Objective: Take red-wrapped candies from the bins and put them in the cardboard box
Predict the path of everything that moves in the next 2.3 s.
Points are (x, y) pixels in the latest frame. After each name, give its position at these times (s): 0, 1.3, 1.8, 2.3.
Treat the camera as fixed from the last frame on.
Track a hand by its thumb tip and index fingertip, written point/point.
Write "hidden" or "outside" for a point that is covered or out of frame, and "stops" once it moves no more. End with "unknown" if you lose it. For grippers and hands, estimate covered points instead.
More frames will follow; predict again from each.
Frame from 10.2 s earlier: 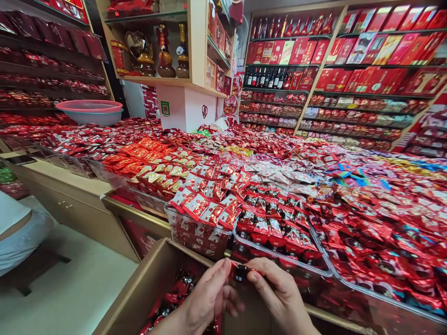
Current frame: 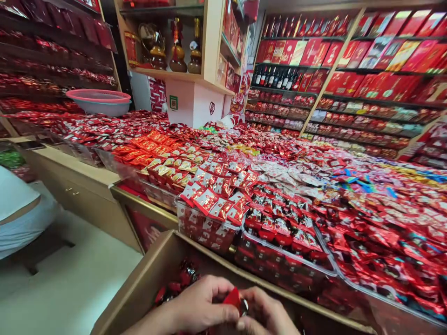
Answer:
red and black wrapped candy: (237, 302) (255, 274) (256, 282) (260, 278)
left hand: (238, 317)/(240, 314) (257, 273)/(247, 244) (255, 270)/(251, 258) (259, 286)/(253, 260)
right hand: (235, 323)/(232, 308) (266, 289)/(269, 290) (265, 290)/(270, 294) unknown

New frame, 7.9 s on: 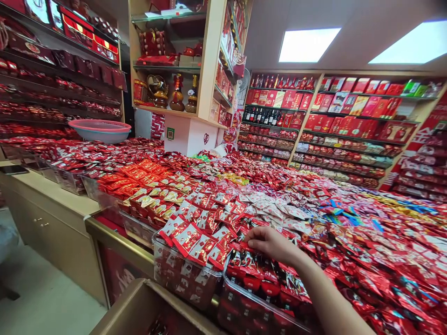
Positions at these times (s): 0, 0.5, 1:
right hand: (249, 244)/(246, 247) (263, 230)/(260, 232) outside

